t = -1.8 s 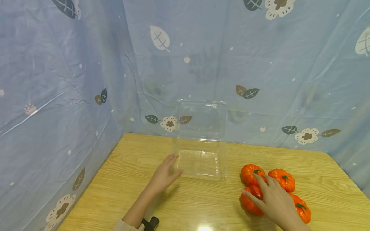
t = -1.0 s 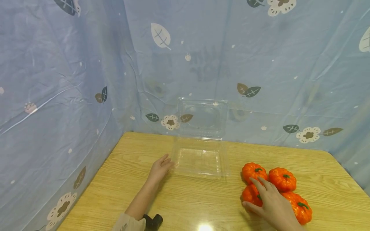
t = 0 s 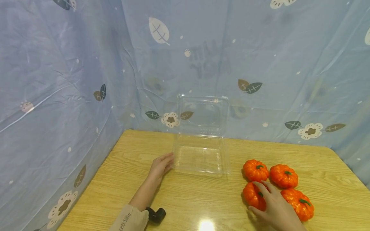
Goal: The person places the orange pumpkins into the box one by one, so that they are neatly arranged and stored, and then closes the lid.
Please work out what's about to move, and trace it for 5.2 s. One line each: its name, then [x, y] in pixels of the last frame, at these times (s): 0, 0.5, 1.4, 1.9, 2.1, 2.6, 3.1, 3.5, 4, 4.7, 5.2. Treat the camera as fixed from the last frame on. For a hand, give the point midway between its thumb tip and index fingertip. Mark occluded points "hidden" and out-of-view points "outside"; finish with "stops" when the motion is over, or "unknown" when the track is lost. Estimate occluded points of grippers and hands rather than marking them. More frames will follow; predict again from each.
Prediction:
small orange pumpkin: [255, 196] [255, 196] [255, 197] [257, 195] [258, 194] [258, 192] [250, 189] [237, 180] [220, 168] [201, 158] [194, 149]
right hand: [252, 197] [252, 196] [252, 198] [254, 195] [255, 194] [257, 192] [246, 189] [234, 182] [218, 170] [200, 161] [192, 152]

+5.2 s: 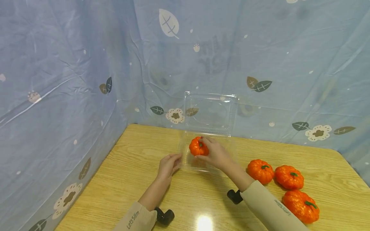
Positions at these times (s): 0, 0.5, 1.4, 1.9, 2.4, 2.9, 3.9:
small orange pumpkin: [199, 147] [195, 145] [192, 145] [192, 146] [192, 144] [193, 147] [194, 148]
right hand: [198, 150] [194, 150] [192, 152] [189, 152] [194, 153] [192, 154] [192, 146]

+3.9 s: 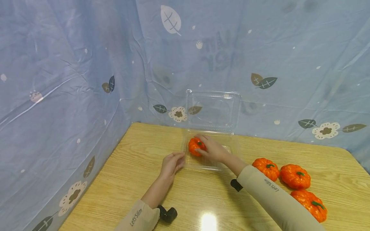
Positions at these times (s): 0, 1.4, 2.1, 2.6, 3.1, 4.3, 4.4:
right hand: [195, 145] [197, 141] [198, 141] [196, 141] [196, 140] stops

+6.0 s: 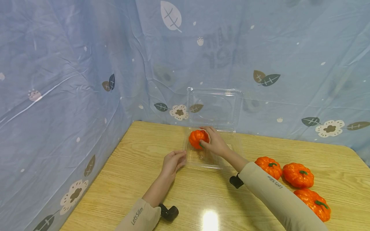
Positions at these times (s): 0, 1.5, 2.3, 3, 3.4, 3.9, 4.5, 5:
right hand: [201, 135] [202, 134] [214, 138] [230, 147] [241, 150] [255, 154] [263, 156] [266, 158]

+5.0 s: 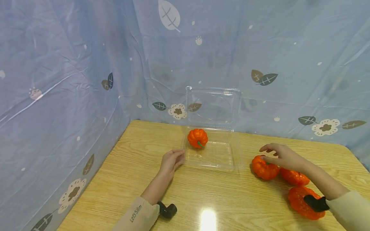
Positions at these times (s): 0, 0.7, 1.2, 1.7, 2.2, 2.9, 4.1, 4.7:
small orange pumpkin: [265, 167] [265, 167] [265, 167] [265, 167] [265, 166] [264, 166] [268, 164] [274, 167]
right hand: [263, 156] [266, 165] [266, 167] [264, 169] [262, 172] [262, 170] [267, 167] [271, 169]

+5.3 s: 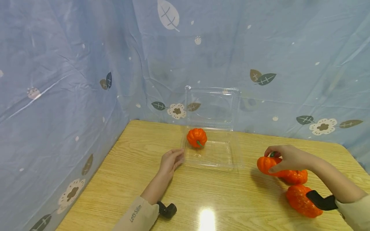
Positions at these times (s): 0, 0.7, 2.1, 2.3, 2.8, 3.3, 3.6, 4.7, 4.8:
small orange pumpkin: [271, 166] [263, 153] [215, 147] [210, 149] [202, 153] [200, 153] [200, 153] stops
right hand: [269, 166] [260, 154] [212, 147] [207, 148] [199, 151] stops

